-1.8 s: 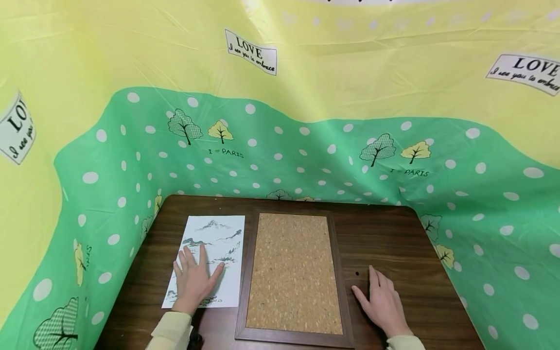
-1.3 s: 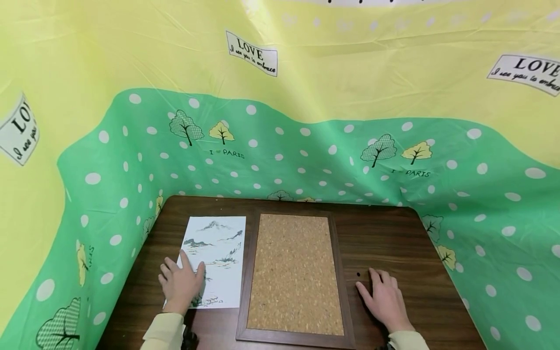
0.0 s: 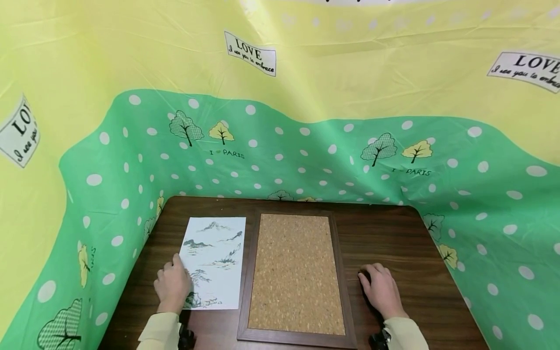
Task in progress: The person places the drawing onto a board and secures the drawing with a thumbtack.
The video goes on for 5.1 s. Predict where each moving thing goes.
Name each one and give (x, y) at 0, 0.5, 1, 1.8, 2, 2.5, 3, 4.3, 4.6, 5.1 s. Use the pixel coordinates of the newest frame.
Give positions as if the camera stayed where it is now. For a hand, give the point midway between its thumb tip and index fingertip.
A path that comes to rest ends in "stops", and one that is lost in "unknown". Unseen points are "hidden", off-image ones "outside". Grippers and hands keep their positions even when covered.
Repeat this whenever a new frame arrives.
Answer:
landscape drawing on white paper: (208, 261) (209, 261) (211, 262) (211, 261) (211, 261) (209, 258) (205, 255) (225, 258) (230, 259) (242, 260)
left hand: (185, 265) (184, 264) (185, 268) (186, 266) (185, 265) (183, 268) (179, 267) (197, 269) (204, 269) (216, 269)

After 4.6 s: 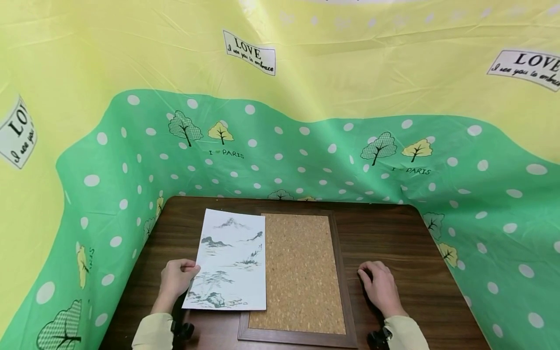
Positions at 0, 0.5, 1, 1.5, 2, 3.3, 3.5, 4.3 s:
landscape drawing on white paper: (230, 259) (242, 260) (252, 261) (260, 264) (264, 267) (276, 271) (276, 271) (285, 270)
left hand: (204, 269) (216, 269) (226, 270) (234, 272) (240, 274) (252, 276) (252, 276) (260, 276)

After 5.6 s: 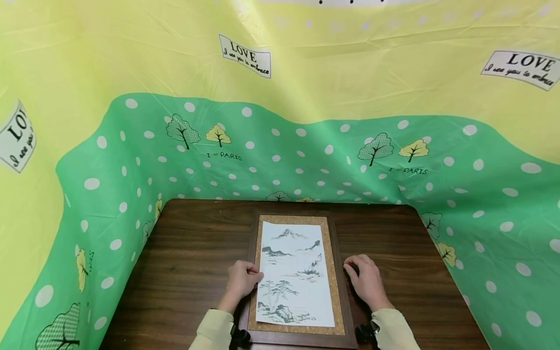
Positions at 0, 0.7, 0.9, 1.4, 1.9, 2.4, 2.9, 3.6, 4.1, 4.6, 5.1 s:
small black thumbtack: hidden (337, 257) (332, 252) (318, 243) (308, 237) (303, 233) (298, 231) hidden hidden hidden hidden
right hand: (354, 265) (347, 260) (342, 255) (328, 247) (317, 239) (311, 234) (306, 233) (303, 230) stops

